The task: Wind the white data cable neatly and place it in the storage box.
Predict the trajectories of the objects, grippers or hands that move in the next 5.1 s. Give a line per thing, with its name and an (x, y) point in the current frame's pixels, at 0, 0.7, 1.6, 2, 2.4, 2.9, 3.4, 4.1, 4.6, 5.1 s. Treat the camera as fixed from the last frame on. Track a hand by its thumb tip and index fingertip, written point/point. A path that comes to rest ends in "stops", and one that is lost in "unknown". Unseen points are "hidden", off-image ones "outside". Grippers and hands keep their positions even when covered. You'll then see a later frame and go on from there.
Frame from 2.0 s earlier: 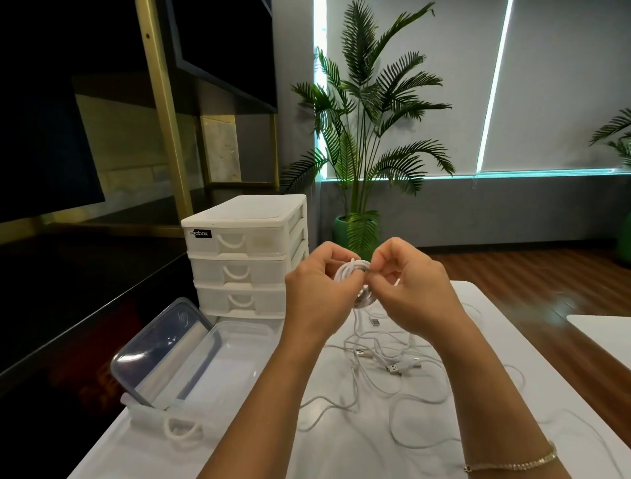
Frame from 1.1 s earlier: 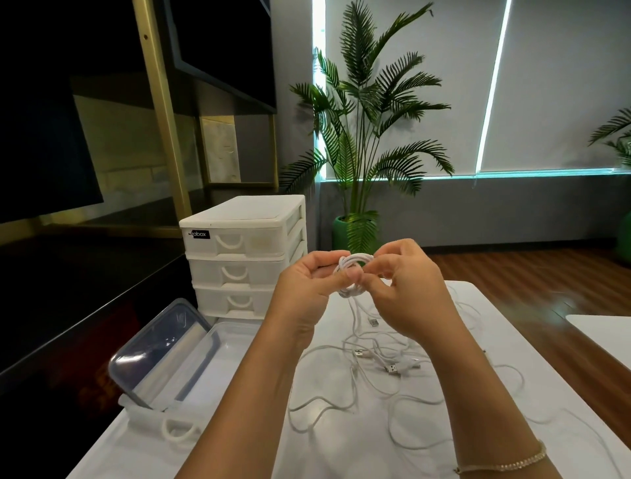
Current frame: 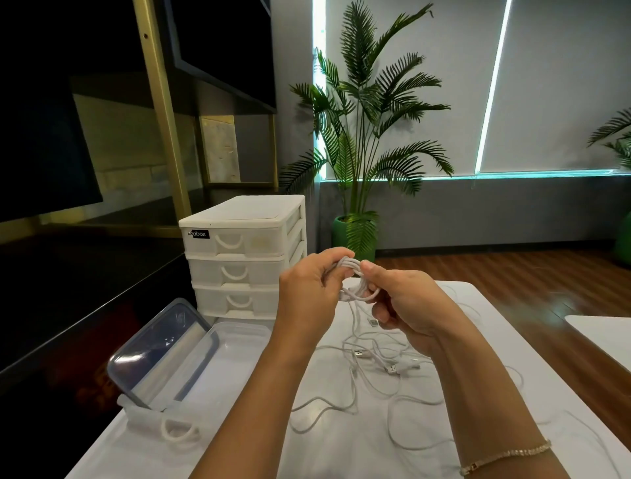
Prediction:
white data cable: (355, 279) (360, 274) (362, 273) (359, 275) (353, 278) (360, 273) (360, 275) (366, 302) (375, 317) (390, 306)
left hand: (348, 260)/(352, 245) (353, 268)/(355, 256) (356, 260)/(365, 237) (347, 255)/(356, 244) (328, 248)/(339, 251) (341, 254)/(360, 253) (343, 255)/(357, 258) (360, 281)/(367, 273) (376, 303)/(384, 299) (399, 286)/(401, 264)
right hand: (360, 260)/(359, 296) (372, 256)/(364, 281) (372, 262)/(363, 277) (359, 267)/(349, 276) (352, 270)/(340, 279) (367, 261)/(349, 270) (375, 256)/(354, 270) (372, 274)/(379, 286) (372, 265)/(383, 251) (378, 259)/(378, 262)

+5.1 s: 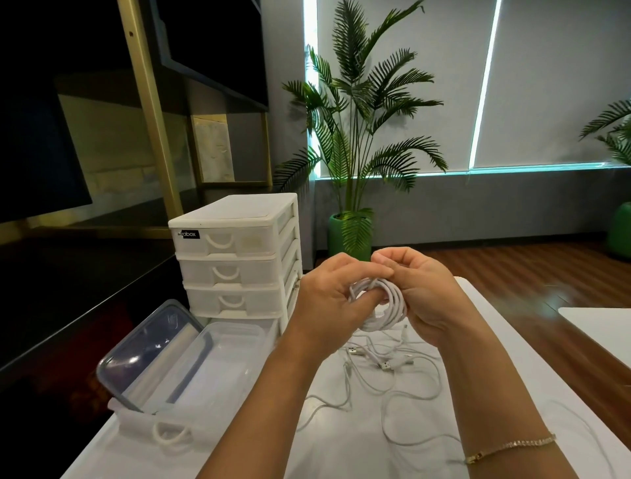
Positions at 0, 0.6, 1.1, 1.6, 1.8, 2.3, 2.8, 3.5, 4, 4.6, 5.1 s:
white data cable: (381, 302) (341, 280) (347, 287) (340, 273) (340, 271) (341, 270) (342, 283) (333, 309) (343, 299) (328, 279) (344, 288)
left hand: (390, 282)/(391, 260) (340, 261)/(339, 256) (359, 278)/(349, 268) (344, 261)/(343, 259) (338, 261)/(336, 256) (348, 265)/(334, 255) (348, 267)/(339, 262) (339, 298)/(337, 287) (358, 282)/(367, 263) (332, 263)/(333, 258) (358, 286)/(345, 275)
right hand: (369, 256)/(368, 259) (335, 281)/(357, 260) (354, 281)/(360, 279) (340, 276)/(343, 271) (348, 267)/(346, 263) (354, 268)/(347, 283) (357, 274)/(352, 292) (353, 274)/(352, 283) (356, 269)/(348, 272) (323, 284)/(335, 246) (341, 282)/(355, 245)

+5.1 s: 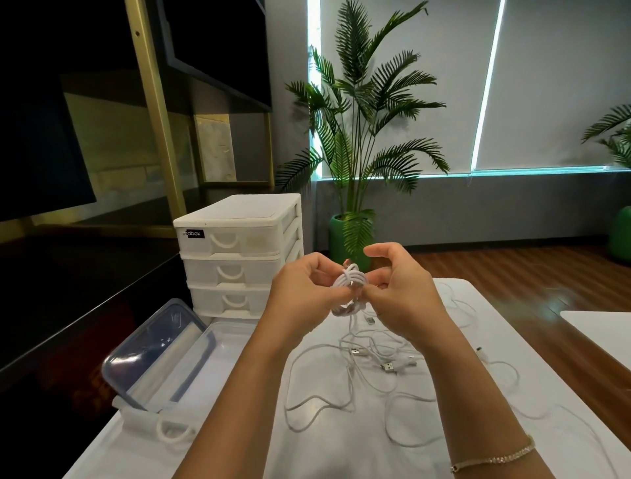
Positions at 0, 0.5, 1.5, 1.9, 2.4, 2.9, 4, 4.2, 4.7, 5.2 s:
white data cable: (349, 289) (346, 288) (338, 275) (343, 274) (355, 277) (356, 280) (347, 278) (350, 277) (348, 279) (272, 302)
left hand: (363, 288)/(350, 276) (358, 281)/(351, 272) (347, 269)/(320, 250) (356, 268)/(331, 260) (363, 270)/(356, 264) (360, 272)/(358, 265) (339, 262)/(341, 259) (341, 262)/(342, 262) (335, 271)/(335, 268) (242, 280)/(245, 277)
right hand: (346, 283)/(360, 246) (347, 297)/(353, 265) (342, 274)/(344, 270) (343, 265)/(344, 265) (358, 282)/(356, 289) (360, 292)/(360, 299) (360, 279)/(363, 275) (361, 268)/(365, 271) (361, 270)/(359, 264) (272, 305)/(272, 294)

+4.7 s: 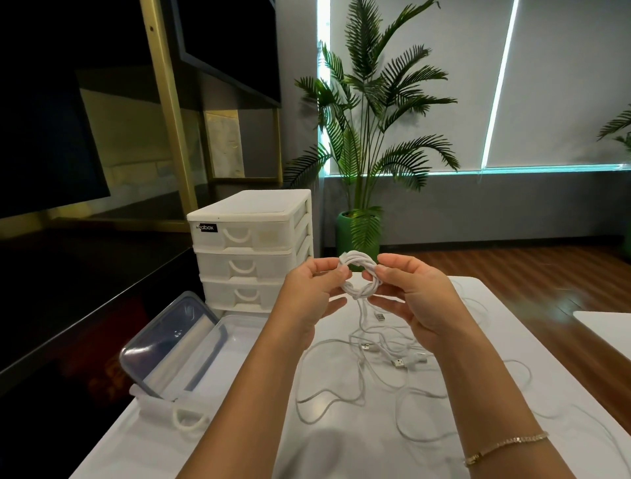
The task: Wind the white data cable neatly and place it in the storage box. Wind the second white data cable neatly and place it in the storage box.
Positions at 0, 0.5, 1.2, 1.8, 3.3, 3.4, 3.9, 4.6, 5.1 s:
white data cable: (359, 275) (282, 297) (221, 380) stops
white data cable: (430, 440) (430, 440) (430, 440) (430, 440) (465, 450) (466, 450) outside (512, 456) outside
left hand: (346, 267)/(347, 263) (254, 274)/(257, 271) (222, 280)/(222, 275) (304, 277)/(307, 276) (375, 328)/(380, 324) (373, 327)/(377, 322) (383, 328)/(390, 359) (354, 310)/(372, 308) (343, 312)/(358, 308)
right hand: (373, 266)/(371, 260) (284, 300)/(284, 288) (216, 373)/(211, 371) (311, 345)/(311, 345) (440, 339)/(440, 347) (435, 333)/(437, 341) (394, 327)/(392, 334) (362, 361)/(357, 366) (354, 343)/(341, 345)

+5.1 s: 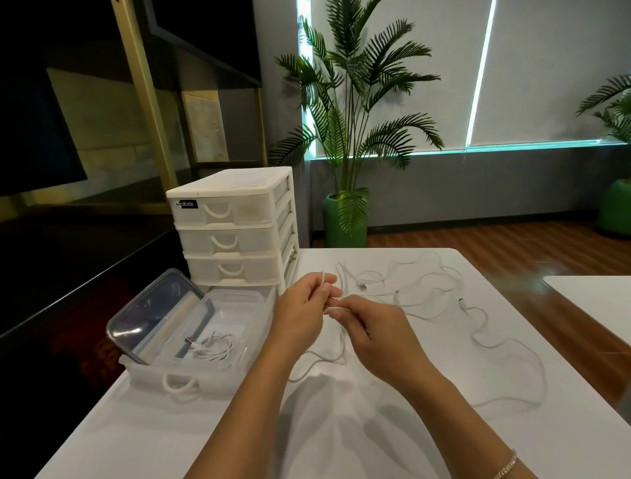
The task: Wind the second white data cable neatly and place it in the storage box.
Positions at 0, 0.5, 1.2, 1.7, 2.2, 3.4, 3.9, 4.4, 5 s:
white data cable: (483, 404) (500, 404) (350, 307) (341, 295) (340, 298) (349, 308) (347, 309) (342, 293) (327, 289)
left hand: (323, 278)/(337, 273) (339, 287)/(349, 317) (318, 266)/(352, 269) (316, 262)/(340, 255) (334, 273)/(329, 245) (339, 275)/(346, 306) (339, 271)/(343, 309) (321, 268)/(349, 259) (324, 264)/(338, 258)
right hand: (333, 304)/(321, 307) (349, 292)/(347, 295) (350, 288)/(341, 270) (346, 298)/(335, 279) (336, 310)/(340, 306) (357, 289)/(353, 286) (358, 291)/(356, 288) (353, 297)/(350, 286) (337, 309)/(347, 306)

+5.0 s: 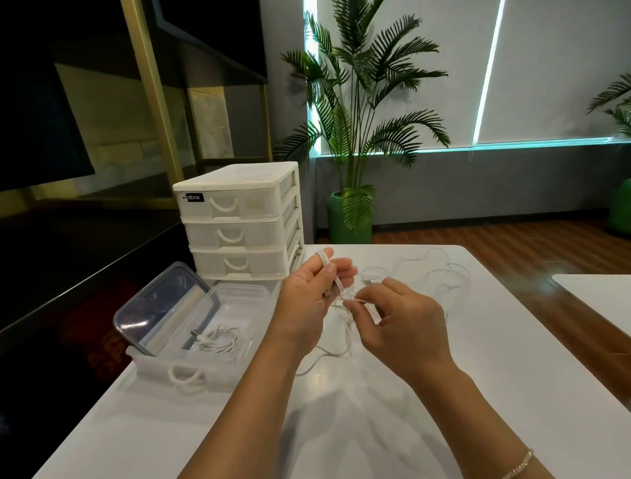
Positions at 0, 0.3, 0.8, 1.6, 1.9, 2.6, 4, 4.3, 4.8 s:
white data cable: (335, 279) (351, 290) (360, 299) (365, 291) (354, 282) (337, 275) (375, 294) (374, 294) (369, 303)
left hand: (331, 258)/(344, 252) (352, 271)/(365, 258) (360, 279)/(375, 305) (348, 259)/(360, 297) (323, 250)/(342, 269) (308, 256)/(338, 245) (377, 289)/(388, 314) (375, 288)/(394, 310) (357, 278)/(378, 296)
right hand: (344, 303)/(353, 300) (356, 289)/(362, 288) (368, 282)/(372, 273) (370, 276)/(369, 265) (369, 280)/(360, 262) (355, 298)/(354, 293) (380, 274)/(380, 274) (388, 272)/(384, 268) (379, 280)/(369, 272)

